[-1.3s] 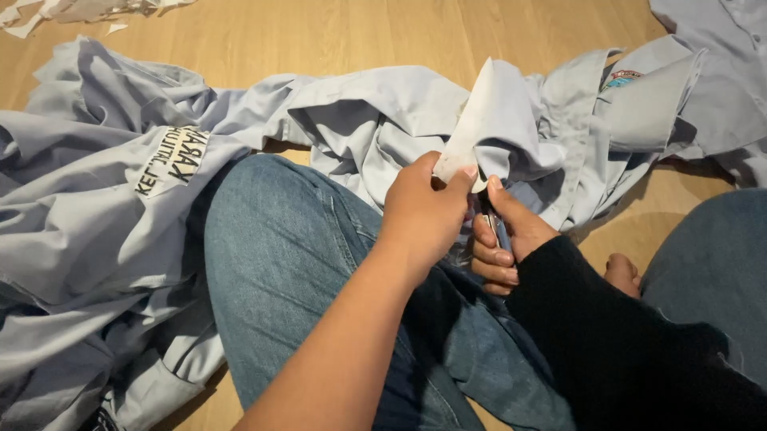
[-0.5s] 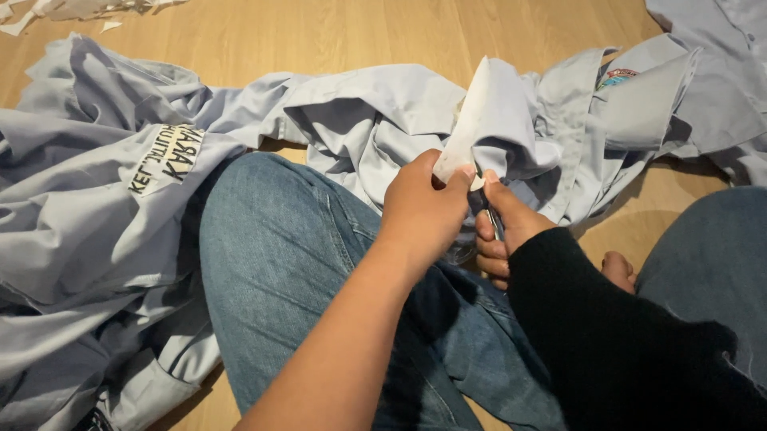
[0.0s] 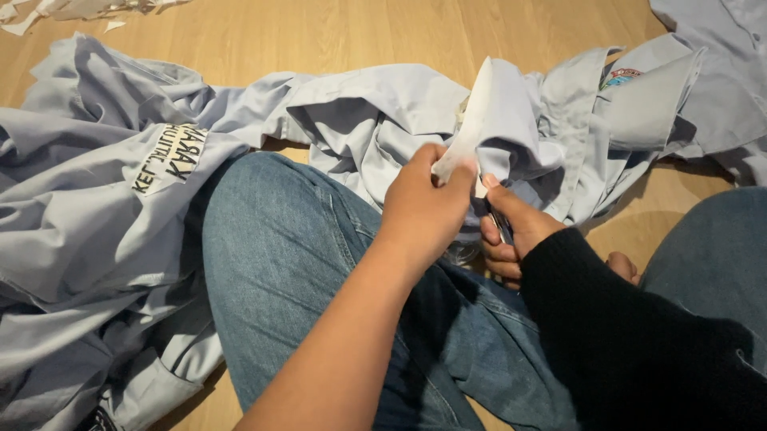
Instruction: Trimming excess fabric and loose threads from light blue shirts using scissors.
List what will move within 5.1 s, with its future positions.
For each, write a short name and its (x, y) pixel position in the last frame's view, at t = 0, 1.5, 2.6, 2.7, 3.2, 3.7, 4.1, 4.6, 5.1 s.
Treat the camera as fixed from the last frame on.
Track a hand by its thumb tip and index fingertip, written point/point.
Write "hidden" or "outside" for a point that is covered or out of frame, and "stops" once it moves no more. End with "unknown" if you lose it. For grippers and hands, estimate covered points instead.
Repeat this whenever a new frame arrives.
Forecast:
blue and white thread snips: (495, 215) (503, 199) (500, 199) (500, 203) (492, 195) (496, 203) (496, 206) (499, 212) (501, 215)
left hand: (467, 167)/(463, 166) (459, 166)/(461, 170) (458, 163)/(462, 174) (462, 168)/(460, 177) (452, 170)/(457, 179) (457, 178)/(462, 186) (459, 181)/(464, 187) (469, 175)/(469, 188) (452, 147)/(461, 160)
right hand: (494, 170)/(492, 241) (495, 158)/(503, 227) (496, 155)/(500, 225) (493, 160)/(501, 230) (481, 150)/(490, 221) (485, 160)/(498, 233) (482, 164)/(500, 234) (487, 166)/(495, 236) (490, 156)/(491, 228)

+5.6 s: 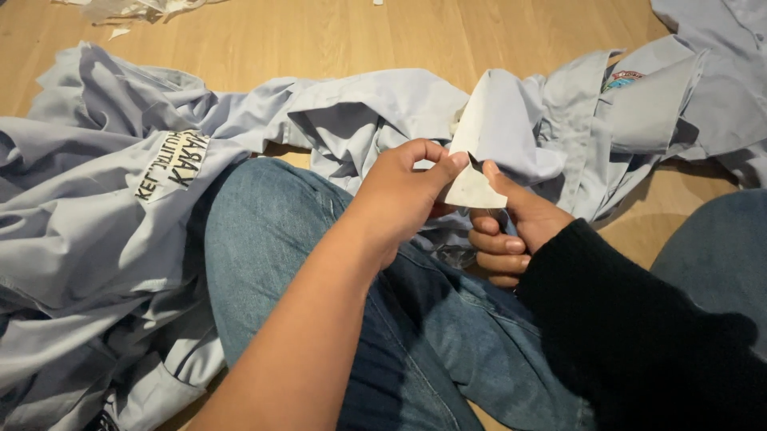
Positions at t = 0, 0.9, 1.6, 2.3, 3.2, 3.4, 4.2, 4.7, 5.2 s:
blue and white thread snips: (501, 218) (503, 204) (492, 211) (498, 222) (510, 229) (512, 232) (511, 238) (510, 228) (515, 229)
left hand: (453, 159)/(457, 170) (469, 179)/(474, 185) (453, 181)/(456, 188) (452, 165)/(455, 176) (463, 167)/(466, 173) (470, 171)/(470, 177) (478, 182)/(475, 190) (483, 194)/(481, 200) (483, 201)/(485, 207)
right hand: (490, 157)/(491, 227) (495, 158)/(508, 230) (487, 168)/(498, 242) (477, 170)/(493, 243) (500, 167)/(504, 231) (503, 169)/(504, 230) (510, 182)/(498, 240) stops

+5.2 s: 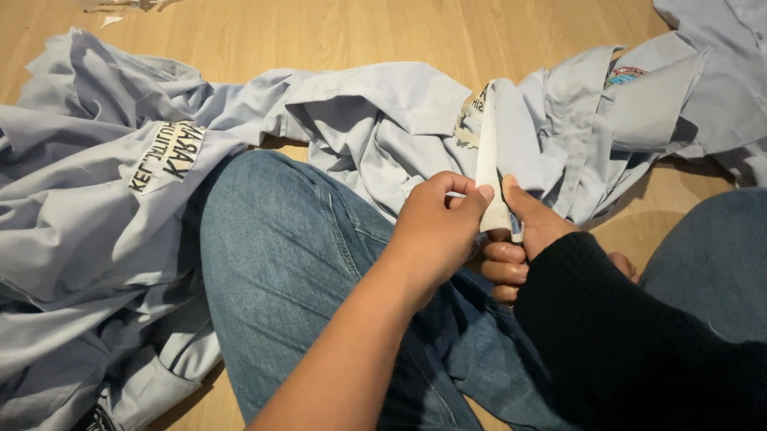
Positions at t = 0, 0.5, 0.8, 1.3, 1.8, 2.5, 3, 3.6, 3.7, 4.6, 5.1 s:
blue and white thread snips: (514, 225) (509, 205) (535, 201) (514, 211) stops
left hand: (483, 196)/(485, 203) (468, 194)/(475, 199) (461, 192)/(472, 194) (446, 178)/(461, 190) (484, 187)/(481, 196) (487, 167)/(489, 167) (489, 179)/(496, 177) (487, 171)/(490, 173) (492, 160)/(492, 165) (480, 154)/(486, 158) (491, 164)/(496, 168)
right hand: (511, 175)/(503, 236) (518, 170)/(515, 240) (542, 149)/(514, 214) (510, 174)/(472, 223) (515, 164)/(477, 208) (522, 170)/(488, 216) (522, 175)/(491, 214) (521, 169)/(484, 210) (519, 168)/(483, 210) (521, 170)/(479, 212) (526, 168)/(484, 208)

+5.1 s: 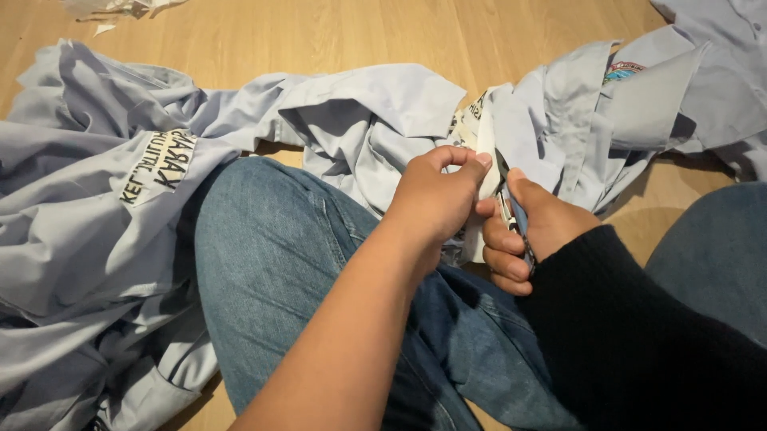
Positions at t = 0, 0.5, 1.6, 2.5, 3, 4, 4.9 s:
blue and white thread snips: (512, 208) (514, 208) (511, 206) (490, 215) (498, 221) (581, 167) (571, 173)
light blue shirt with white embroidery backing: (487, 136) (487, 138) (485, 138) (485, 140) (480, 140) (506, 139) (536, 137)
left hand: (485, 167)/(491, 171) (475, 169)/(478, 172) (463, 167)/(469, 172) (472, 189)/(478, 190) (452, 167)/(459, 167) (535, 191)/(519, 186) (521, 139)/(519, 154)
right hand: (521, 170)/(479, 212) (514, 169)/(474, 214) (510, 171)/(479, 212) (496, 190)/(464, 222) (499, 182)/(467, 232) (533, 148)/(558, 169) (522, 169)/(533, 167)

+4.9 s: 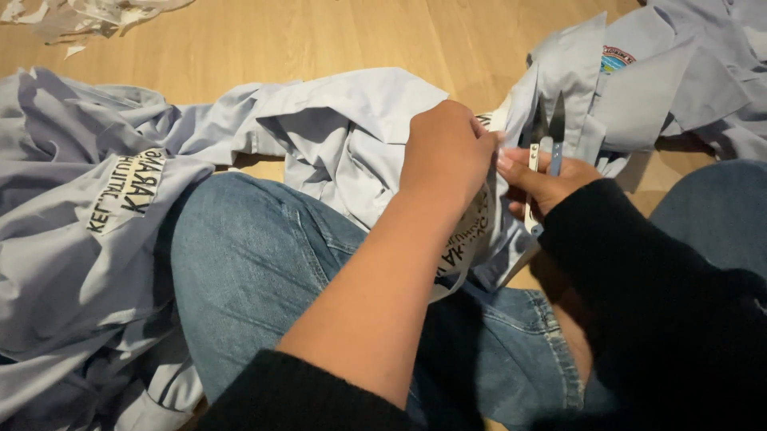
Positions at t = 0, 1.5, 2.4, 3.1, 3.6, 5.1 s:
blue and white thread snips: (545, 165) (550, 114) (552, 243) (540, 240) (519, 218) (522, 210)
left hand: (489, 136)/(488, 151) (485, 162)/(507, 159) (491, 190)/(513, 154) (497, 193)/(514, 151) (497, 184)/(512, 135) (496, 185)/(503, 133)
right hand: (496, 165)/(508, 162) (529, 127)/(549, 126) (549, 191)/(526, 252) (534, 199)/(526, 251) (519, 176)/(505, 223) (516, 164)/(510, 227)

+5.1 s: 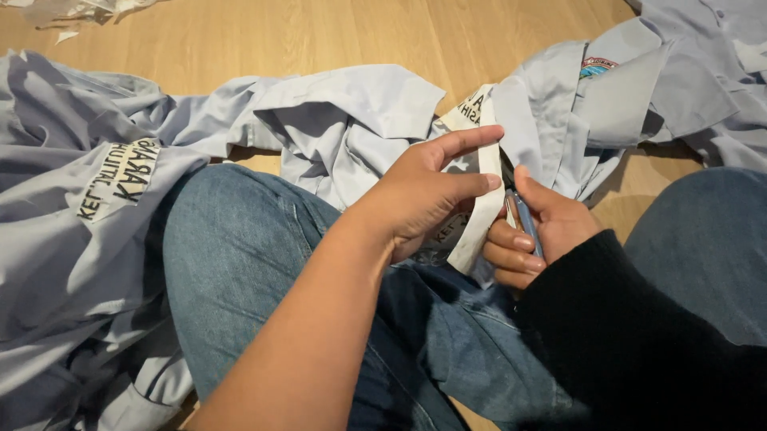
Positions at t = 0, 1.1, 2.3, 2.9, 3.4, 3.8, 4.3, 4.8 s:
blue and white thread snips: (519, 210) (515, 209) (510, 210) (522, 186) (508, 188) (493, 194) stops
light blue shirt with white embroidery backing: (499, 120) (497, 129) (493, 130) (496, 129) (489, 131) (484, 131) stops
left hand: (495, 183)/(503, 132) (490, 184)/(487, 133) (481, 158)/(486, 142) (477, 143)/(482, 149) (462, 171)/(467, 168) (475, 175)/(484, 169) (480, 184)/(490, 175) (468, 183)/(476, 177)
right hand: (514, 164)/(506, 226) (510, 164)/(509, 227) (508, 169)/(497, 217) (516, 147)/(509, 198) (503, 150)/(492, 196) (495, 153)/(469, 195) (496, 158)/(471, 196) (499, 154)/(476, 195)

